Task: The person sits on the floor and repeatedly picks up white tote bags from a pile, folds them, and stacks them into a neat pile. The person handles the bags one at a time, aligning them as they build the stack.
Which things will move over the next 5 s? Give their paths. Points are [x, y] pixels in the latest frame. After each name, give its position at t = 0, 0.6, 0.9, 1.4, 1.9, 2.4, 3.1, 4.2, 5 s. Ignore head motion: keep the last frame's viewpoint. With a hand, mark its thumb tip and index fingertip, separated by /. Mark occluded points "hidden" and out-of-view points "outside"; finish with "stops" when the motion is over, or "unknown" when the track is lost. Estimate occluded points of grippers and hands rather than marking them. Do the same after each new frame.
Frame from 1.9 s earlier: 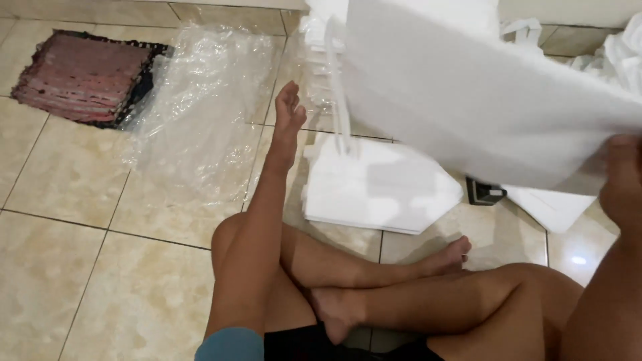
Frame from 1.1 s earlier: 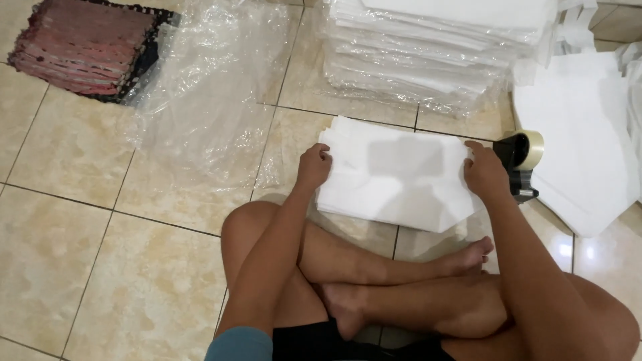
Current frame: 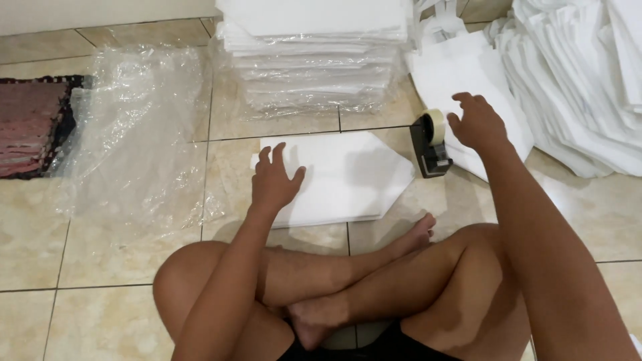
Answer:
white tote bag: [471, 95] [473, 98] [469, 101] [487, 100] [349, 128] [325, 125] [329, 126] [325, 175] [327, 176]
left hand: [302, 170]/[281, 147] [324, 179]/[323, 163] [325, 175]/[325, 163] [339, 168]/[335, 148] [311, 156]/[317, 124] [246, 118]/[255, 114] [230, 151]/[227, 142] [253, 178]/[248, 166] [275, 174]/[262, 153]
right hand: [451, 120]/[455, 102] [452, 157]/[463, 129] [468, 143]/[467, 131] [522, 96]/[524, 69] [389, 106]/[393, 87] [393, 126]/[397, 107] [401, 133]/[412, 125] [367, 175]/[374, 164] [364, 186]/[368, 172]

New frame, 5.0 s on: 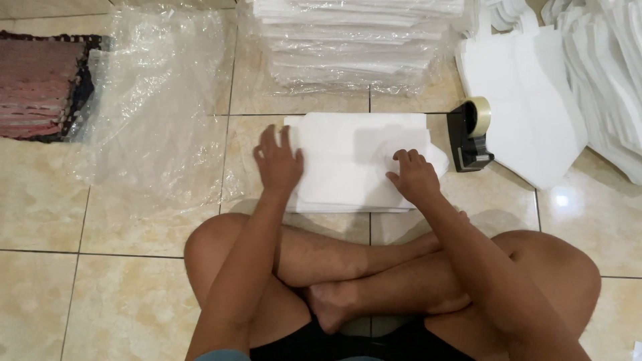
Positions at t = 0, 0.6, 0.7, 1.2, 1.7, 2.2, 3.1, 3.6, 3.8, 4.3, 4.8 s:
white tote bag: [524, 103] [524, 103] [524, 103] [524, 103] [535, 87] [526, 96] [363, 161] [328, 153] [327, 144] [357, 147] [325, 154]
white tote bag: hidden hidden hidden hidden hidden [561, 140] [389, 217] [375, 183] [382, 179] [297, 192] hidden
left hand: [299, 155]/[287, 131] [389, 187]/[386, 164] [390, 187]/[388, 164] [449, 147]/[439, 129] [410, 172]/[406, 145] [397, 185]/[391, 166] [319, 151]/[318, 128] [295, 136]/[295, 130] [284, 120]/[296, 108] [294, 96]/[335, 76] [315, 110]/[324, 99]
right hand: [392, 174]/[397, 159] [397, 179]/[393, 171] [398, 175]/[396, 165] [515, 159]/[530, 130] [546, 152]/[531, 145] [532, 134]/[559, 145] [433, 222]/[411, 184] [455, 155]/[494, 170] [452, 152]/[456, 151] [416, 177]/[410, 178] [418, 167]/[422, 167]

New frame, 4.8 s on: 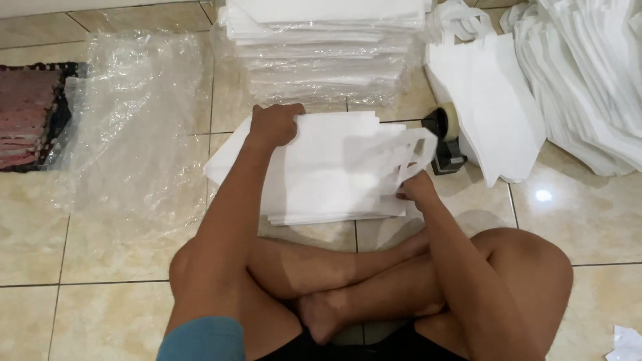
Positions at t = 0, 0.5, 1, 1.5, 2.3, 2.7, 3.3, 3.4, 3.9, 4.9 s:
white tote bag: [306, 165] [326, 169] [329, 170] [333, 168] [335, 165] [338, 165] [345, 160] [346, 161] [340, 159] [338, 168]
left hand: [292, 123]/[301, 112] [309, 133]/[319, 123] [264, 158]/[245, 163] [256, 169]/[251, 169] [266, 165]/[256, 161] [266, 161]/[255, 153] [283, 154]/[279, 155] [283, 152]/[279, 152] [275, 154]/[267, 146] [274, 156]/[255, 160]
right hand: [397, 171]/[401, 171] [405, 165]/[415, 164] [399, 165]/[424, 171] [402, 163]/[419, 167] [402, 163]/[422, 167] [402, 161]/[419, 166] [404, 167]/[423, 167] [405, 166]/[423, 166] [401, 163]/[419, 165] [389, 175]/[435, 171]

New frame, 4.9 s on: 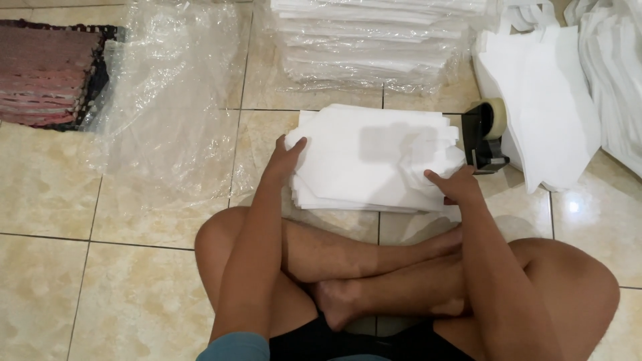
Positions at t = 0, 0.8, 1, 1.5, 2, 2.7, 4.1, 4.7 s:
white tote bag: [538, 102] [538, 102] [538, 102] [538, 102] [538, 102] [602, 66] [364, 127] [357, 144]
left hand: [305, 137]/[284, 139] [294, 159]/[279, 153] [297, 157]/[281, 153] [356, 166]/[356, 139] [413, 195]/[415, 171] [413, 187]/[412, 164] [281, 134]/[275, 123] [279, 144]/[280, 132]
right hand: [423, 168]/[472, 170] [417, 167]/[422, 148] [416, 169]/[421, 149] [419, 161]/[423, 146] [483, 127]/[503, 109] [584, 143]/[595, 133] [408, 197]/[422, 183] [443, 180]/[448, 176]

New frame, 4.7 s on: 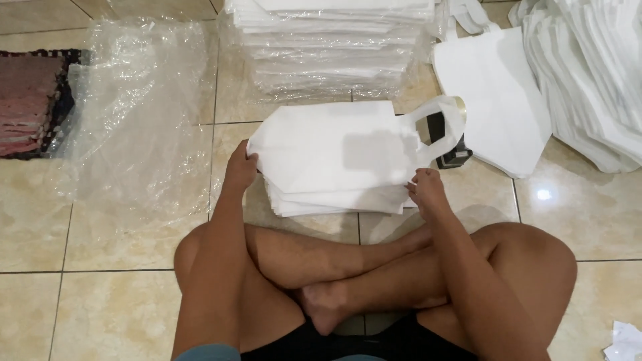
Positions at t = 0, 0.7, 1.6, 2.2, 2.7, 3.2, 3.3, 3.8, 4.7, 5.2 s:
white tote bag: [494, 95] [494, 95] [494, 95] [494, 95] [494, 95] [494, 95] [494, 95] [494, 95] [493, 93] [525, 54]
left hand: [255, 153]/[255, 142] [252, 159]/[258, 149] [256, 153]/[247, 153] [258, 159]/[252, 149] [316, 178]/[305, 142] [340, 215]/[351, 176] [346, 217]/[353, 175] [384, 194]/[379, 160] [391, 177]/[386, 155] [391, 175]/[385, 155]
right hand: [415, 176]/[420, 172] [440, 165]/[449, 160] [408, 194]/[397, 182] [399, 206]/[401, 176] [415, 161]/[425, 159] [398, 171]/[431, 159] [396, 173]/[433, 160] [391, 177]/[437, 156] [482, 161]/[485, 135] [581, 98]/[584, 77]

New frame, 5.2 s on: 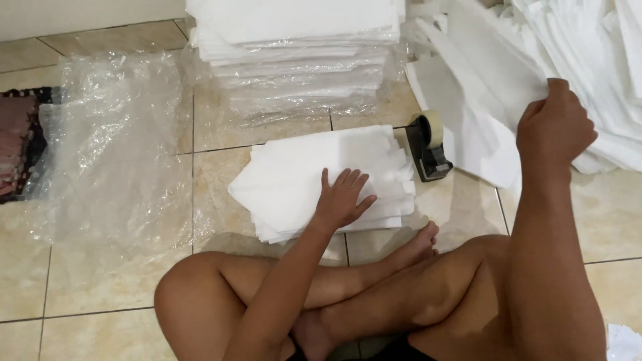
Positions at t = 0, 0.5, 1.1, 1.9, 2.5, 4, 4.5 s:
white tote bag: [492, 70] [419, 157] [396, 148] [312, 204] [300, 205] [325, 185] [327, 183]
white tote bag: [481, 88] [441, 156] [427, 128] [537, 123] [501, 137] stops
left hand: [373, 197]/[365, 176] [346, 162]/[346, 176] [335, 187]/[334, 183] [227, 201]/[245, 175] [230, 184]/[234, 180] [253, 167]/[251, 161] [275, 165]/[265, 151]
right hand: [550, 111]/[551, 90] [404, 200]/[413, 193] [395, 175]/[401, 160] [578, 96]/[607, 80] [405, 203]/[420, 198] [429, 161]/[442, 161] [346, 213]/[353, 186]

